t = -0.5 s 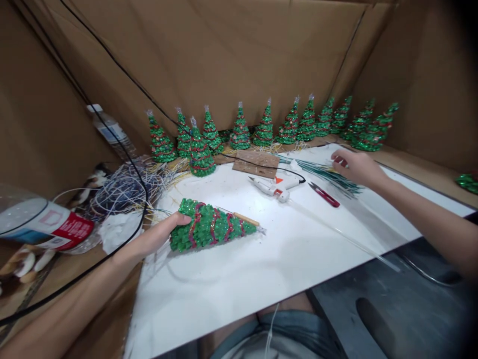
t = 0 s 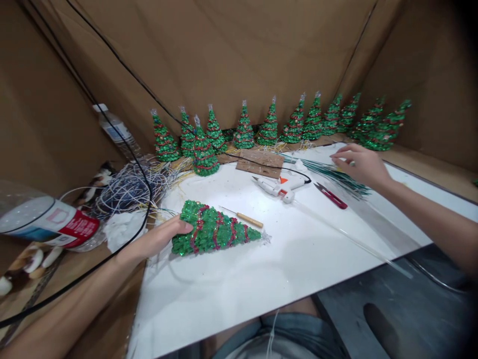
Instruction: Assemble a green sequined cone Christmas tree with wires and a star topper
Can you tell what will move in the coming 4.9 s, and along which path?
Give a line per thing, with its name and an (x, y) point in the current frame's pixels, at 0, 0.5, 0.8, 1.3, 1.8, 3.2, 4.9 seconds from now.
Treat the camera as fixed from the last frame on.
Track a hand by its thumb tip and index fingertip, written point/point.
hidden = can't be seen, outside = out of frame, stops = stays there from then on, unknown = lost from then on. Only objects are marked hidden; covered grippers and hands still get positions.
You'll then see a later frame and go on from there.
green sequined cone tree: (213, 230) (213, 229) (216, 227) (220, 223) (220, 225) (216, 226) (216, 224)
yellow and white wire pair: hidden (344, 104) (290, 142) (271, 166) (272, 171) (282, 169) (265, 184)
left hand: (189, 226)/(192, 232) (192, 229)/(200, 225) (201, 233)/(207, 236) (205, 249)/(205, 250) (201, 257)/(207, 253) (199, 256)/(201, 254) (199, 250)/(198, 252)
right hand: (334, 161)/(332, 161) (403, 69)/(380, 72) (323, 120)/(314, 126) (278, 157)/(268, 162) (282, 158)/(271, 170) (304, 157)/(298, 170) (272, 147)/(266, 145)

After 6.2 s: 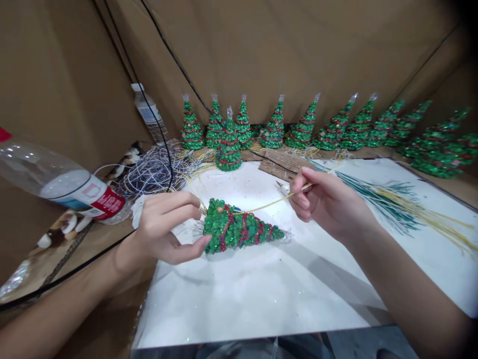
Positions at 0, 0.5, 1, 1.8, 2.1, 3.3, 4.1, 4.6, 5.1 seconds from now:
yellow and white wire pair: (291, 194) (301, 198) (307, 200) (305, 206) (320, 238) (325, 190) (324, 209) (331, 219) (322, 230)
left hand: (208, 232)/(201, 224) (223, 228)/(225, 228) (221, 231)/(226, 233) unknown
right hand: (301, 169)/(297, 192) (311, 173)/(308, 195) (316, 176)/(312, 198) (300, 191)/(297, 216) (303, 222)/(319, 253) (295, 190)/(287, 192) (297, 215)/(289, 221) (296, 224)/(288, 231) (256, 224)/(249, 229)

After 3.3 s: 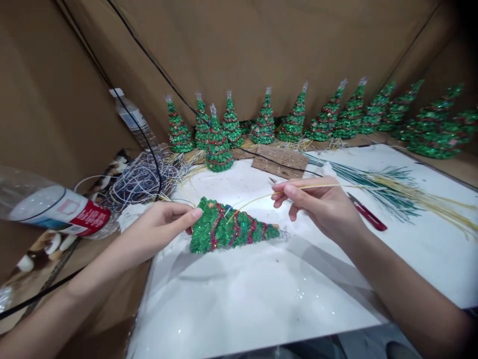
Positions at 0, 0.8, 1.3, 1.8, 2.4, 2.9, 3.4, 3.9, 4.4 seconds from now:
green sequined cone tree: hidden hidden hidden (223, 232) (221, 235) (215, 237) (214, 237) (211, 238) (216, 239)
yellow and white wire pair: (314, 185) (313, 207) (321, 218) (313, 230) (289, 282) (269, 289) (286, 277) (264, 273) (286, 269)
right hand: (282, 189)/(274, 191) (285, 215)/(276, 224) (285, 226)/(276, 235) (242, 229)/(236, 235) (237, 235)/(236, 243) (232, 233)/(233, 244) (231, 235)/(220, 236) (231, 234)/(217, 233) (236, 235)/(233, 242)

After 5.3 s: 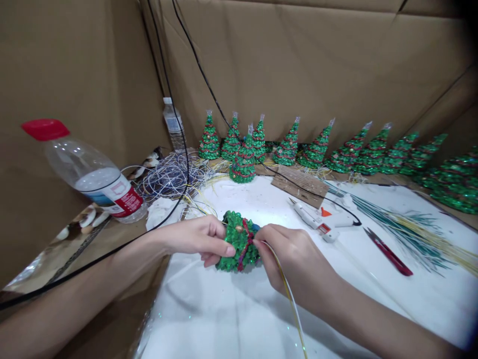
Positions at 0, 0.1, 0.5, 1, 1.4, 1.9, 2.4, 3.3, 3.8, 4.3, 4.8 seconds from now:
green sequined cone tree: (243, 242) (244, 243) (246, 244) (261, 250) (258, 248) hidden hidden (256, 255) (255, 256) (257, 262) (261, 250)
yellow and white wire pair: (288, 289) (291, 289) (292, 298) (362, 300) (370, 310) (373, 306) (364, 303) (368, 309) (370, 308) (372, 311) (338, 297)
left hand: (239, 254)/(212, 263) (237, 255)/(212, 264) (238, 261)/(213, 270) (238, 270)/(216, 272) (237, 262)/(224, 259) unknown
right hand: (262, 242)/(259, 253) (264, 243)/(261, 254) (263, 245)/(259, 255) (307, 235)/(302, 239) (313, 235)/(308, 238) stops

